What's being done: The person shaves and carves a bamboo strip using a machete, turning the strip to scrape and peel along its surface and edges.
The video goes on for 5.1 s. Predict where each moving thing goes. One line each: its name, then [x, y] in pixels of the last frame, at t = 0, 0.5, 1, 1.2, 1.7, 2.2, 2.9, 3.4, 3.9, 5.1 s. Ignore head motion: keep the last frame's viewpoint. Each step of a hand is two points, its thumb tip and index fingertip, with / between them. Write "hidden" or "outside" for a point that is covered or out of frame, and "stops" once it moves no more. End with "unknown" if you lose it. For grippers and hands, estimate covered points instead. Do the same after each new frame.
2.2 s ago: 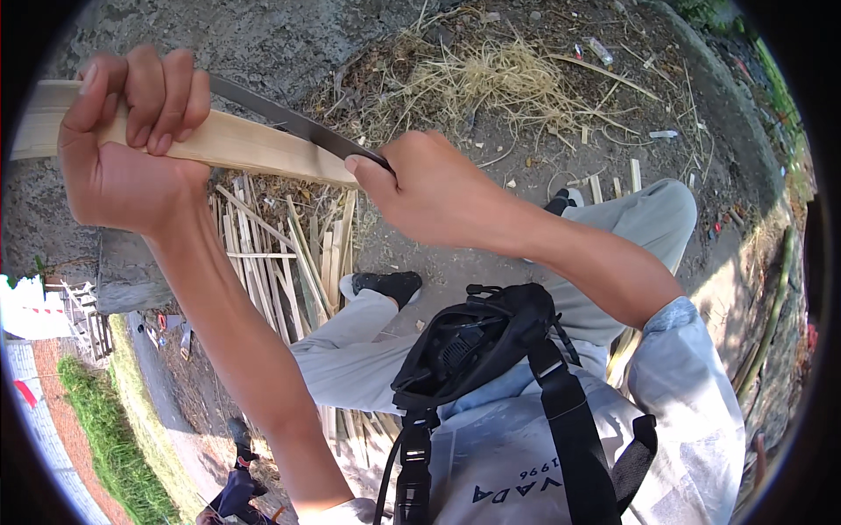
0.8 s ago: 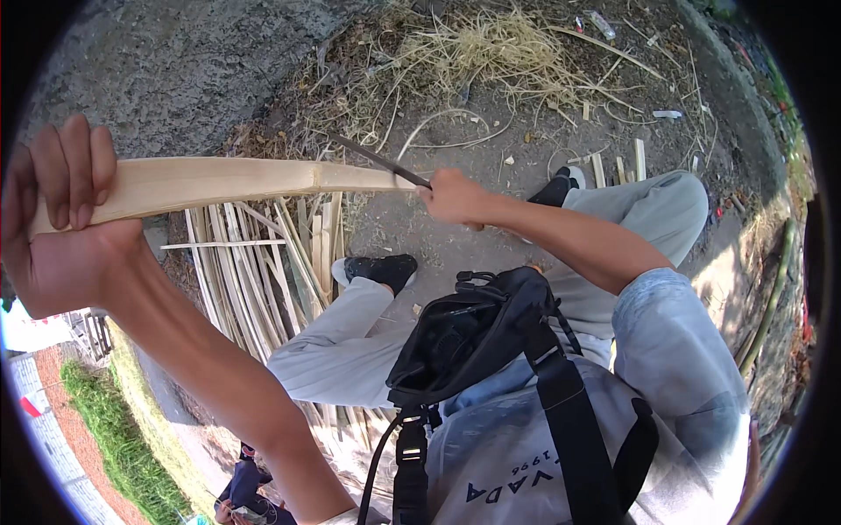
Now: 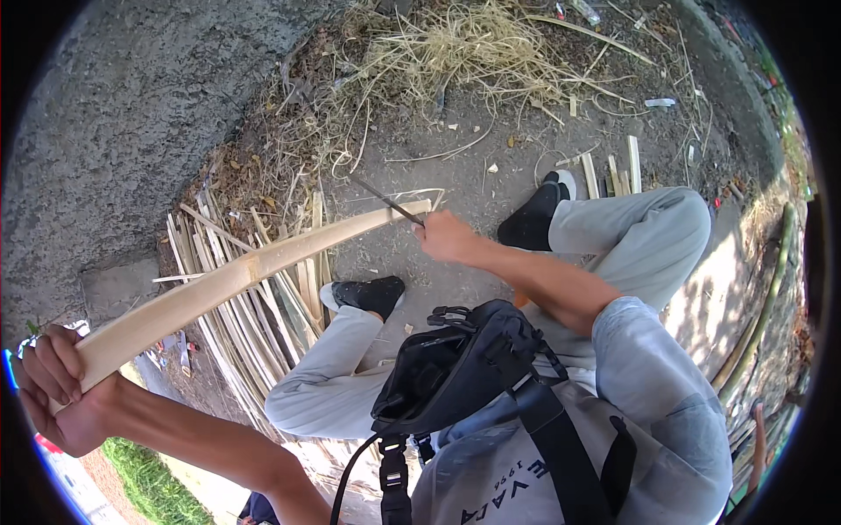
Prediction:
bamboo strip: [230, 280] [237, 296] [249, 294] [244, 316] [227, 329] [226, 377] [172, 378] [102, 250] [165, 282] [116, 304]
machete: [401, 211] [387, 237] [456, 206] [415, 212] [456, 214] [483, 200] [512, 121] [392, 149] [453, 192] [298, 149]
left hand: [37, 395]/[45, 400] [62, 452]/[75, 454] [67, 459]/[80, 453] [74, 470]/[88, 467] [76, 456]/[93, 454] [107, 516]/[123, 513] unknown
right hand: [418, 223]/[431, 230] [406, 240]/[415, 239] [452, 230]/[458, 228] [448, 236]/[451, 230] [489, 237]/[490, 236] [510, 202]/[511, 198] [520, 137]/[541, 159] [450, 156]/[460, 187] [470, 200]/[475, 219] [325, 169]/[362, 193]

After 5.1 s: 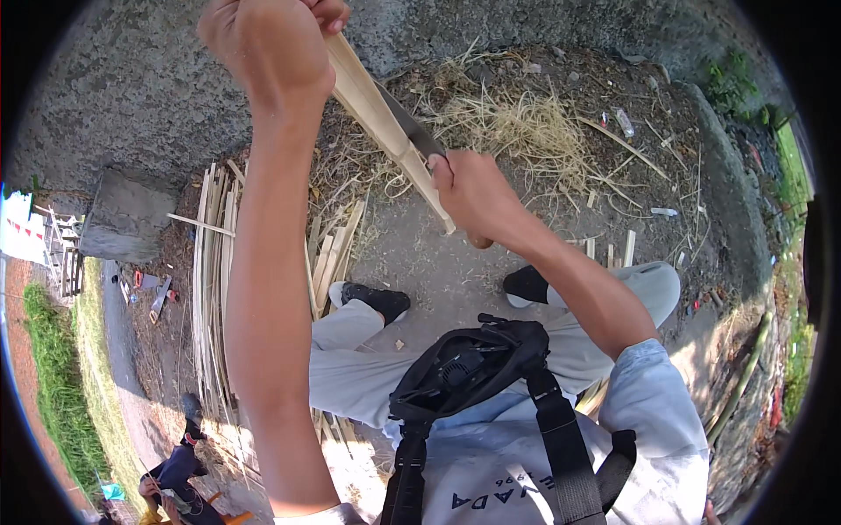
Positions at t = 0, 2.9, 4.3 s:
bamboo strip: [374, 115] [331, 148] [322, 134]
machete: [423, 140] [393, 190] [445, 198]
left hand: outside [164, 23]/[151, 44] [162, 28]/[190, 34]
right hand: [438, 158]/[446, 186] [413, 222]/[417, 235] [454, 214]/[456, 232]

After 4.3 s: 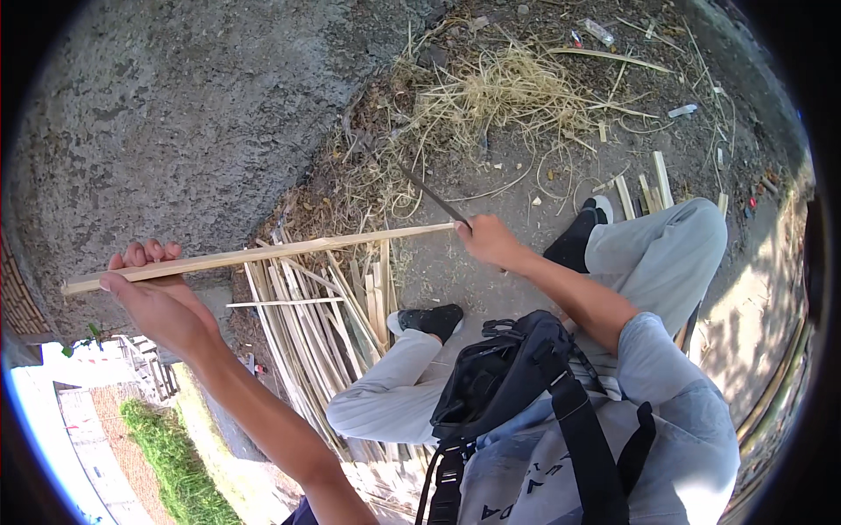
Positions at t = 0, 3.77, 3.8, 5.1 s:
bamboo strip: [269, 252] [303, 231] [302, 231] [275, 248]
machete: [447, 207] [440, 232] [432, 232] [507, 234]
left hand: [103, 272]/[125, 251] [120, 234]/[131, 222] [118, 236]/[130, 223] [116, 254]/[128, 266]
right hand: [461, 221]/[472, 235] [465, 245]/[470, 243] [453, 246]/[458, 244] [524, 248]/[532, 246]

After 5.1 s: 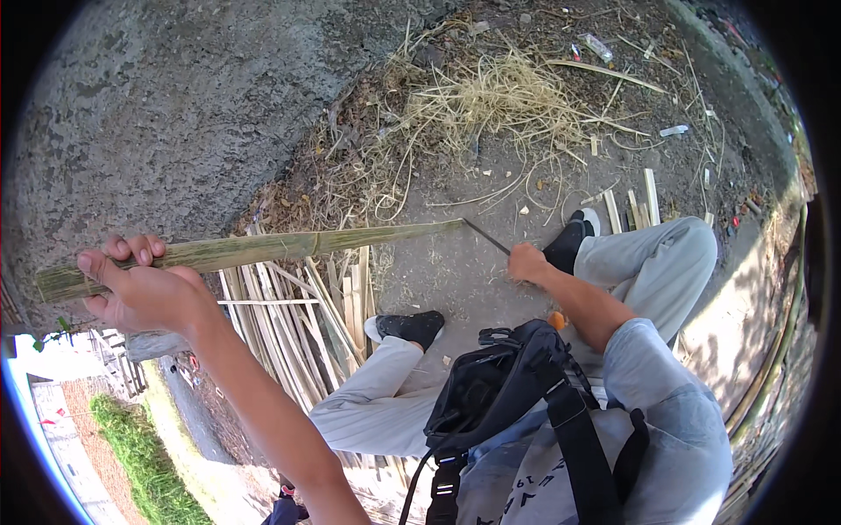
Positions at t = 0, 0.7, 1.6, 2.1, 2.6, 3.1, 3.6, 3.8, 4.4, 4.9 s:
bamboo strip: [263, 247] [269, 325] [133, 494] [304, 388] [553, 94] [437, 31] [354, 120] [345, 129] [324, 144] [345, 131]
machete: [494, 241] [510, 233] [384, 138] [557, 140] [637, 78] [513, 84] [433, 129] [414, 135] [391, 155] [406, 142]
left hand: [82, 246]/[95, 260] [160, 361]/[157, 364] unknown
right hand: [511, 256]/[518, 255] [523, 256]/[537, 255] [403, 201]/[425, 212] [496, 131]/[481, 130] [556, 83]/[586, 91] [447, 182]/[483, 174] [414, 232]/[442, 220] [410, 234]/[438, 225] [393, 246]/[419, 236] [407, 237]/[432, 225]

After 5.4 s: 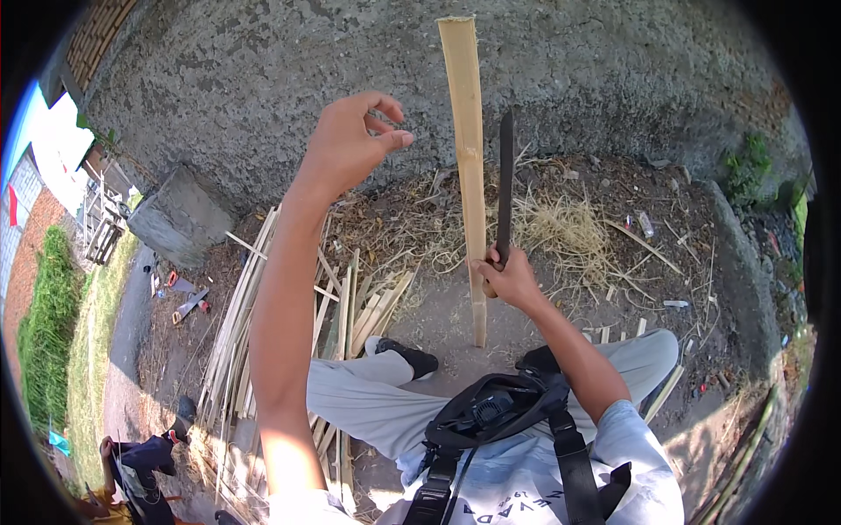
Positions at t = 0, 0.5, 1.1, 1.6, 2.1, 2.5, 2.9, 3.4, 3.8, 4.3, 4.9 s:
bamboo strip: [470, 177] [457, 179] [448, 189] [399, 186] [412, 176] [420, 184] [418, 185] [395, 210] [403, 206] [424, 202] [433, 187]
machete: [505, 207] [495, 206] [485, 203] [513, 289] [534, 316] [532, 320] [466, 274] [446, 281] [460, 275] [475, 277] [468, 264]
left hand: [398, 139]/[394, 108] [448, 83]/[424, 61] [463, 106]/[444, 86] [358, 56]/[365, 91] [357, 58]/[369, 87] [369, 65]/[369, 100] [367, 67]/[376, 88] [317, 88]/[326, 116] [331, 93]/[327, 133] [363, 88]/[346, 127] [398, 79]/[375, 116]
right hand: [480, 261]/[499, 260] [470, 263]/[490, 262] [465, 260]/[485, 257] [519, 297]/[530, 299] [536, 333]/[541, 336] [525, 340]/[531, 343] [478, 281]/[476, 293] [459, 291]/[458, 306] [472, 282]/[477, 309] [489, 288]/[490, 316] [486, 278]/[489, 306]

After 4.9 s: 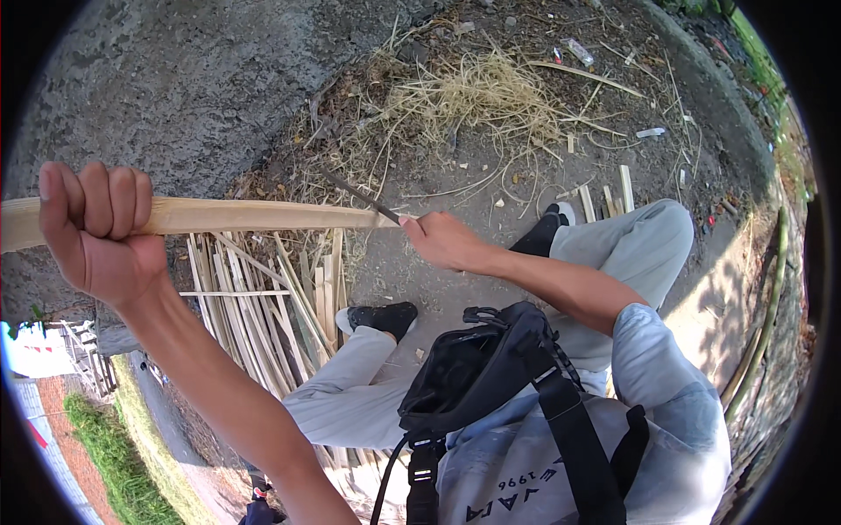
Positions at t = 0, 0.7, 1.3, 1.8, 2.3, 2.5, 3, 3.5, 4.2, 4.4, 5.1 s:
bamboo strip: [217, 215] [217, 192] [221, 191] [205, 191] [193, 194] [197, 203] [194, 217] [206, 206] [241, 207] [270, 195] [276, 228]
machete: [378, 207] [338, 174] [312, 190] [410, 207] [305, 166] [389, 199] [381, 209] [349, 188] [410, 219] [372, 212] [392, 222]
left hand: [48, 169]/[74, 226] [69, 109]/[80, 179] [55, 143]/[71, 206] [63, 135]/[80, 191] [71, 103]/[84, 168] [68, 104]/[94, 169] [74, 145]/[90, 201] [72, 122]/[83, 189] [64, 147]/[76, 208] [46, 155]/[57, 218] [37, 210]/[62, 273]
right hand: [408, 214]/[430, 242] [377, 194]/[401, 226] [361, 202]/[383, 236] [419, 207]/[434, 223] [352, 200]/[367, 209] [404, 212]/[415, 215] [395, 211]/[408, 217] [389, 215]/[399, 228] [430, 233]/[439, 241] [404, 245]/[409, 252] [424, 253]/[425, 254]

